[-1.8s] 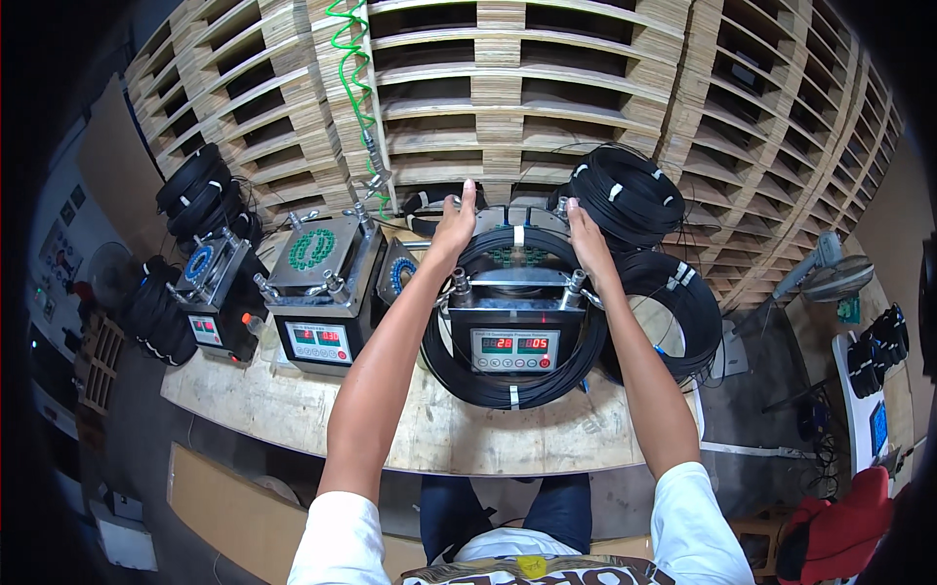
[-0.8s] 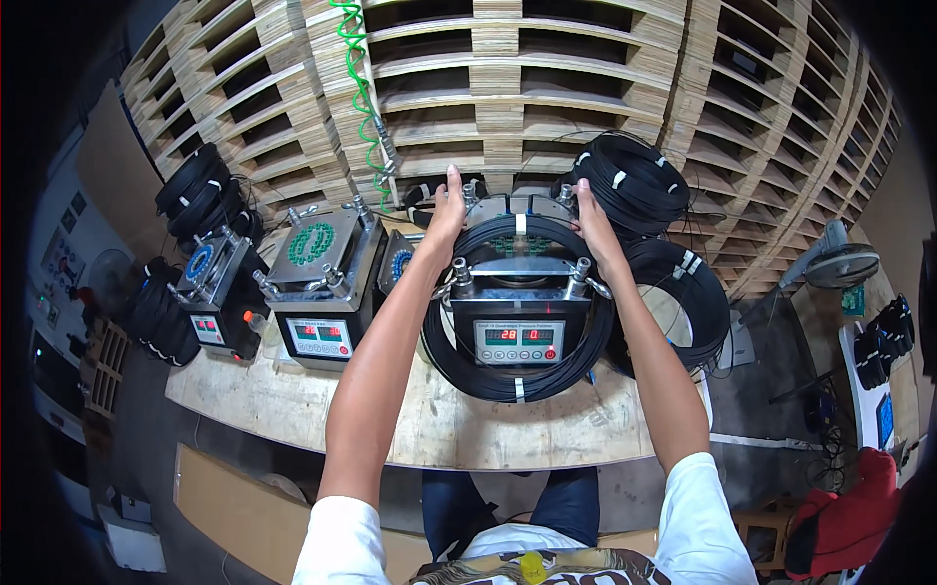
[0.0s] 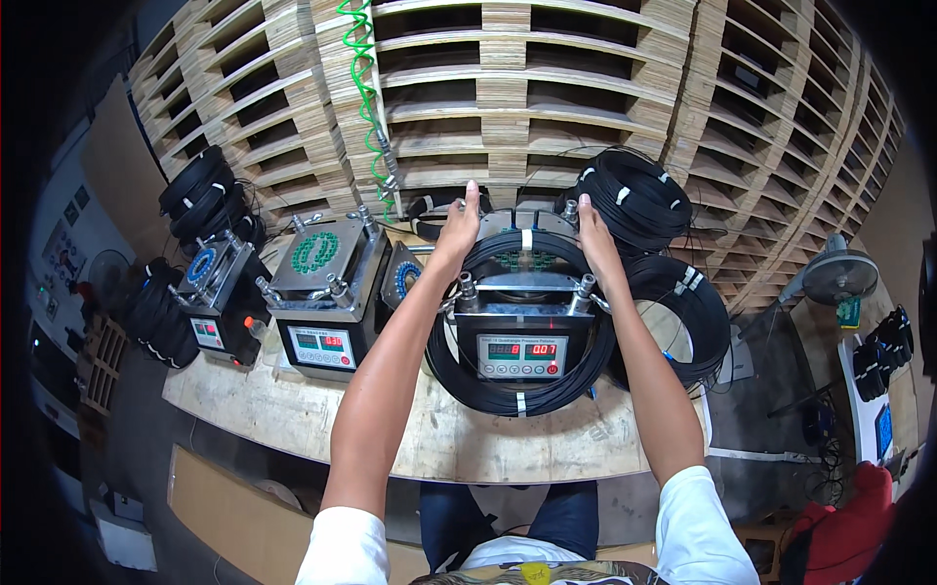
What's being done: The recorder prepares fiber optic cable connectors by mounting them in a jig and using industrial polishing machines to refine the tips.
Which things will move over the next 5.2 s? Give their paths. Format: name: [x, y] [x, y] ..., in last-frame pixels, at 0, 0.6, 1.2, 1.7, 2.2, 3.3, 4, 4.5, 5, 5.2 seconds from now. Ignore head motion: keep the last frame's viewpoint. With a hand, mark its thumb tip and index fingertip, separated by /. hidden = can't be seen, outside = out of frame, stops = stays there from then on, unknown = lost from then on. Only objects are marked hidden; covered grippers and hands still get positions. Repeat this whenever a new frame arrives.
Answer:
left hand: [479, 182]/[462, 202] [485, 185]/[462, 200] [471, 190]/[464, 206] [477, 190]/[459, 203] [484, 177]/[480, 209] [483, 180]/[469, 205] [483, 181]/[465, 204] [462, 179]/[464, 200] [458, 179]/[459, 200] [453, 180]/[455, 199]
right hand: [593, 195]/[583, 208] [586, 195]/[580, 205] [584, 198]/[577, 214] [587, 201]/[583, 213] [584, 198]/[576, 216] [586, 195]/[576, 212] [586, 195]/[576, 210] [597, 192]/[606, 193] [600, 192]/[604, 186] [592, 193]/[593, 189]

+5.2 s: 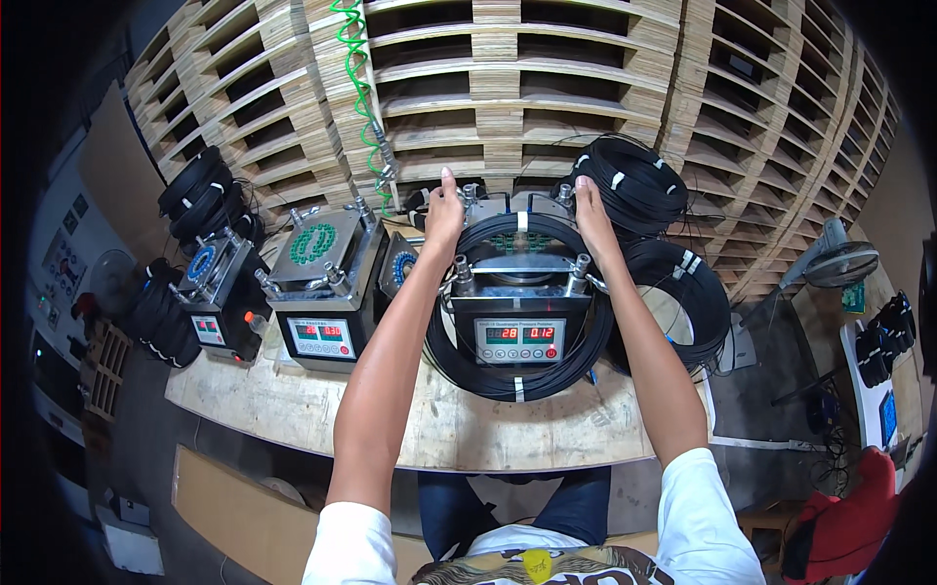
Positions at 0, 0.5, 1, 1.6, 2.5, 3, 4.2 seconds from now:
left hand: [448, 169]/[451, 189] [452, 179]/[463, 202] [467, 170]/[456, 191] [462, 169]/[464, 194] [465, 174]/[454, 198] [466, 173]/[467, 200] [467, 179]/[467, 191]
right hand: [586, 178]/[587, 175] [581, 180]/[585, 181] [580, 180]/[574, 191] [581, 183]/[574, 197] [579, 183]/[569, 197] [578, 187]/[575, 198] [579, 184]/[577, 191]

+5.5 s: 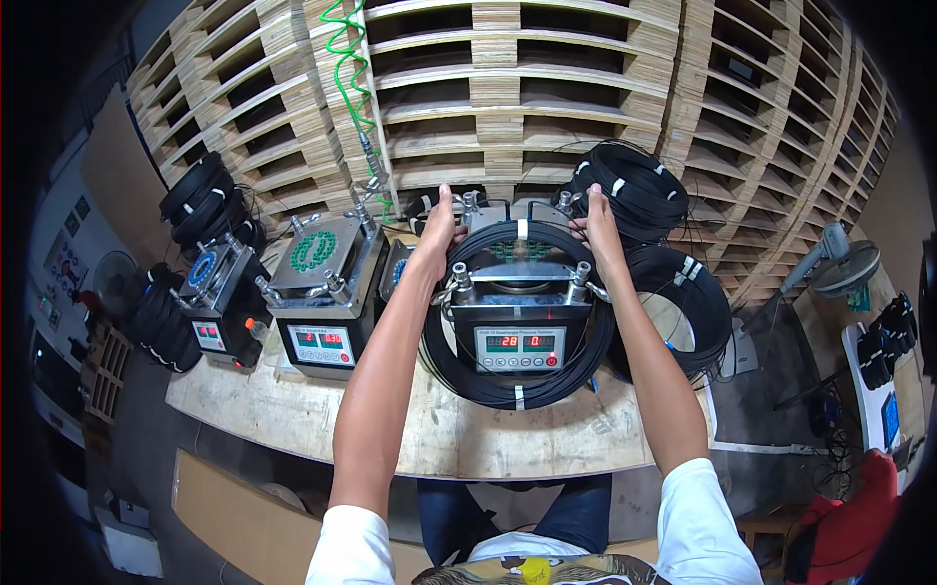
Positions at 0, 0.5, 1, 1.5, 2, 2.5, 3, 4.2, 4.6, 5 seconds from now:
left hand: [446, 184]/[456, 205] [448, 183]/[459, 203] [449, 182]/[453, 205] [447, 183]/[450, 202] [441, 184]/[441, 196] [456, 184]/[469, 198] [459, 184]/[470, 192] [457, 185]/[455, 201] [456, 185]/[452, 200] [456, 186]/[438, 197]
right hand: [600, 183]/[584, 195] [597, 181]/[585, 192] [597, 183]/[602, 181] [602, 182]/[595, 181] [594, 181]/[589, 178] [591, 182]/[585, 181] stops

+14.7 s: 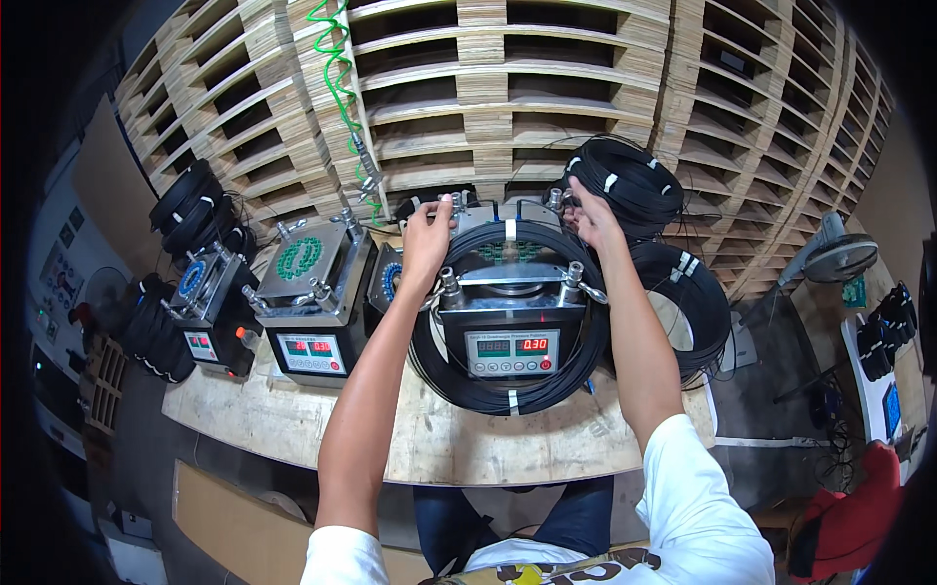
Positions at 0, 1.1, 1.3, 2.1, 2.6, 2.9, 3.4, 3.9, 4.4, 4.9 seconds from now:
metal clamp lever: [433, 297] [433, 297] [433, 297] [433, 297] [436, 294] [449, 293] [463, 285] [470, 285] stops
metal clamp lever: [590, 292] [590, 292] [590, 292] [590, 292] [590, 292] [590, 292] [588, 284] [593, 288] [554, 276] [556, 282]
metal clamp lever: [558, 200] [552, 203] [561, 201] [556, 199] [556, 199] [556, 199] [556, 199] [556, 199] [556, 199] [532, 199]
left hand: [451, 195]/[447, 210] [443, 190]/[453, 199] [454, 187]/[460, 196] [446, 184]/[448, 197] [441, 287]/[419, 305] [461, 295]/[449, 319] [490, 289]/[480, 303] [465, 298]/[427, 252] [476, 299]/[433, 258] [468, 302]/[431, 262]
right hand: [574, 183]/[566, 187] [562, 212]/[558, 193] [572, 210]/[566, 195] [575, 209]/[572, 196] [582, 209]/[576, 197] [598, 210]/[599, 205] [595, 279]/[603, 289] [601, 294]/[613, 286] [539, 281]/[546, 279] [526, 211]/[523, 197]

